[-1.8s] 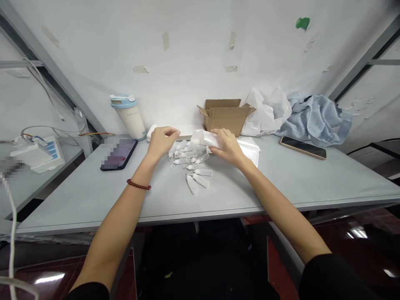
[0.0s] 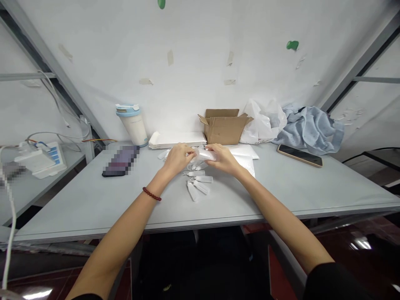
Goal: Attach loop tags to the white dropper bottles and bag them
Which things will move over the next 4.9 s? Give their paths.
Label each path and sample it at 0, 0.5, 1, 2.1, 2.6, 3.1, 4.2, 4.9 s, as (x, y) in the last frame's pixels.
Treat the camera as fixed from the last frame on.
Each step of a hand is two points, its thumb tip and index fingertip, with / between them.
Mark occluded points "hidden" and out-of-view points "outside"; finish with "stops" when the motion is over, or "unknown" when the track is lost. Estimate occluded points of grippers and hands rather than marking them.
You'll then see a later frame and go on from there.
white bubble mailer: (229, 158) (225, 160) (224, 160) (221, 156) (227, 153) (235, 150) (232, 146) (231, 144)
left hand: (195, 154)/(196, 159) (192, 154)/(194, 157) (197, 153)/(195, 161) (196, 152)/(197, 151) (194, 149)/(200, 144) (201, 155)/(206, 155) (197, 145)/(197, 143) (182, 142)/(185, 142)
right hand: (207, 161)/(203, 149) (204, 162)/(201, 152) (205, 159)/(203, 150) (204, 160)/(197, 143) (209, 153)/(203, 147) (205, 152)/(208, 155) (232, 156)/(226, 147) (230, 157)/(223, 147)

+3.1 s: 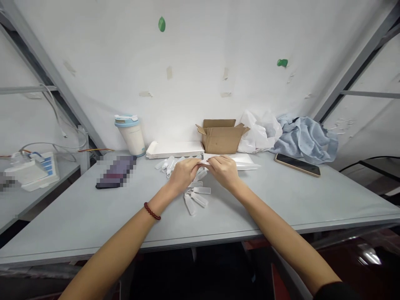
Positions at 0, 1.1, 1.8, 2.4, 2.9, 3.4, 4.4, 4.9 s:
white bubble mailer: (231, 163) (230, 157) (228, 155) (232, 154) stops
white bubble mailer: (175, 148) (175, 148) (175, 146) (185, 144) (187, 151) (219, 170) (234, 167) (228, 170)
small white bottle with loop: (202, 190) (202, 190) (202, 190) (202, 190) (202, 190) (202, 187) (202, 182) (195, 164)
left hand: (198, 165)/(204, 165) (195, 155)/(195, 153) (180, 151)/(183, 152) (198, 167)/(205, 167) (166, 151)/(166, 149) (198, 167)/(194, 171) (195, 178)/(192, 182) (190, 162)/(189, 166)
right hand: (203, 162)/(206, 165) (231, 165)/(224, 156) (228, 167)/(221, 157) (212, 163)/(205, 151) (217, 162)/(206, 148) (198, 184)/(193, 157) (212, 165)/(209, 152) (207, 172)/(203, 158)

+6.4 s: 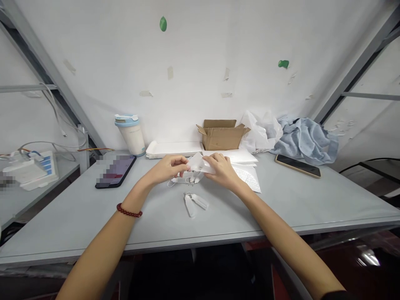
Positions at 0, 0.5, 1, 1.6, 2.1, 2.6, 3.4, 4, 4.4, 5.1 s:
white bubble mailer: (229, 173) (228, 174) (226, 176) (229, 173) (228, 174) (226, 176) (225, 175) (219, 173) (219, 173) (223, 173)
small white bottle with loop: (200, 202) (200, 202) (200, 202) (205, 201) (193, 164) hidden hidden hidden hidden hidden
left hand: (192, 168)/(190, 172) (192, 167)/(189, 169) (198, 169)/(198, 177) (198, 201)/(201, 200) (189, 166)/(188, 166) (195, 166)/(199, 165) (192, 164)/(191, 162) (189, 161)/(187, 169) (187, 160)/(189, 168) (189, 155)/(192, 167)

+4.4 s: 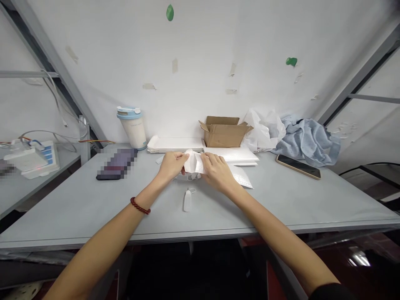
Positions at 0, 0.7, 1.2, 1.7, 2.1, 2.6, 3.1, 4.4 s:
white bubble mailer: (220, 170) (223, 170) (226, 172) (228, 171) (227, 156) (231, 147) stops
white bubble mailer: (176, 143) (176, 143) (176, 143) (176, 143) (176, 143) (176, 143) (176, 143) (171, 133)
left hand: (189, 155)/(190, 163) (191, 150)/(193, 162) (194, 165)/(202, 163) (194, 170)/(201, 172) (200, 161)/(197, 170) (213, 147)/(210, 155) (211, 147)/(208, 155) (171, 140)/(174, 141)
right hand: (203, 168)/(201, 155) (205, 166)/(201, 159) (206, 167)/(205, 169) (204, 167)/(207, 174) (206, 157)/(209, 147) (219, 158)/(222, 146) (232, 155)/(228, 152) (218, 154)/(220, 149)

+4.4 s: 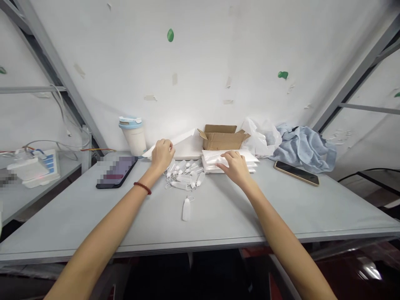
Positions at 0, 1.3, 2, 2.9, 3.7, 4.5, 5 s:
white bubble mailer: (171, 142) (191, 158) (220, 181) (228, 177) (226, 179) stops
small white bottle with loop: (186, 210) (186, 210) (186, 210) (186, 210) (192, 168) hidden hidden
left hand: (171, 148)/(174, 148) (170, 158)/(173, 156) (196, 177)/(191, 179) (194, 203)/(179, 203) (191, 165)/(188, 168) (195, 174)/(194, 174) (189, 177)/(187, 178)
right hand: (217, 161)/(219, 156) (211, 170)/(203, 155) (196, 191)/(193, 161) (206, 175)/(207, 163) (205, 177)/(206, 165) (203, 181)/(203, 170) (206, 178)/(206, 167)

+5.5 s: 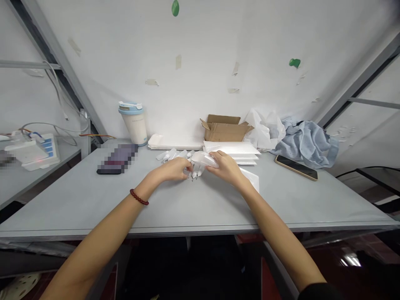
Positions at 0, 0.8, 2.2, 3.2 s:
small white bottle with loop: (189, 171) (193, 156) hidden hidden
small white bottle with loop: (178, 175) (178, 175) (178, 175) (189, 158)
left hand: (187, 176)/(192, 174) (193, 150)/(187, 149) (189, 165)/(185, 168) (189, 156)/(186, 154)

